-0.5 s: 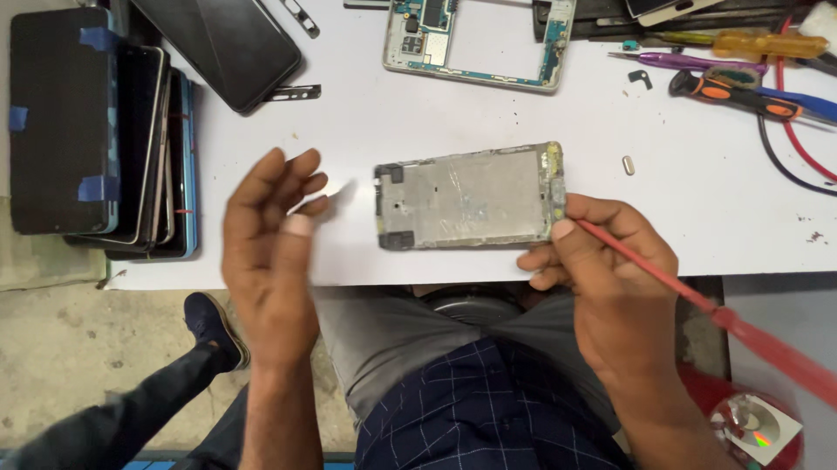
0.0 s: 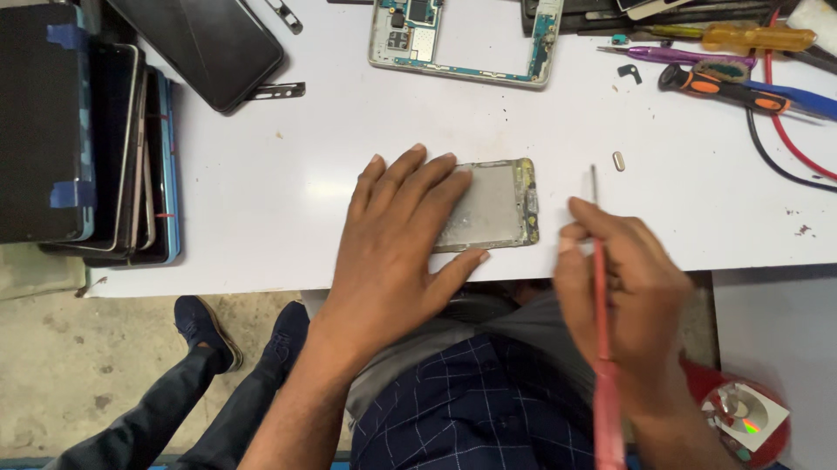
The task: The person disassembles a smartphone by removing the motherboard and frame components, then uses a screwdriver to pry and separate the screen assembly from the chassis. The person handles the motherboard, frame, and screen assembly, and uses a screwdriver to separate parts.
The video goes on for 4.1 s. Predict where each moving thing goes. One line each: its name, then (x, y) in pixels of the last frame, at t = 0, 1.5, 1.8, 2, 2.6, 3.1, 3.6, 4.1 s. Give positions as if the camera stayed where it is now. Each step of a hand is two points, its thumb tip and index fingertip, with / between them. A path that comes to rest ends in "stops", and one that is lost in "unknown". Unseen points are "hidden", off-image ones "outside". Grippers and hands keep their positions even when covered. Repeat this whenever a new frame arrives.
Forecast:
long red screwdriver: (604, 355) (833, 291) outside (714, 145) (675, 125) stops
left hand: (485, 255)/(464, 172) (524, 253)/(533, 205) (499, 252)/(492, 172) (442, 241)/(408, 167) (432, 254)/(386, 156) (435, 255)/(394, 166) (434, 253)/(397, 164) (431, 263)/(367, 153)
right hand: (572, 242)/(579, 202) (724, 210)/(715, 195) (795, 210)/(808, 235) (747, 191)/(763, 196) (607, 242)/(584, 206) (560, 244)/(538, 214) (556, 236)/(537, 205) (610, 215)/(606, 231)

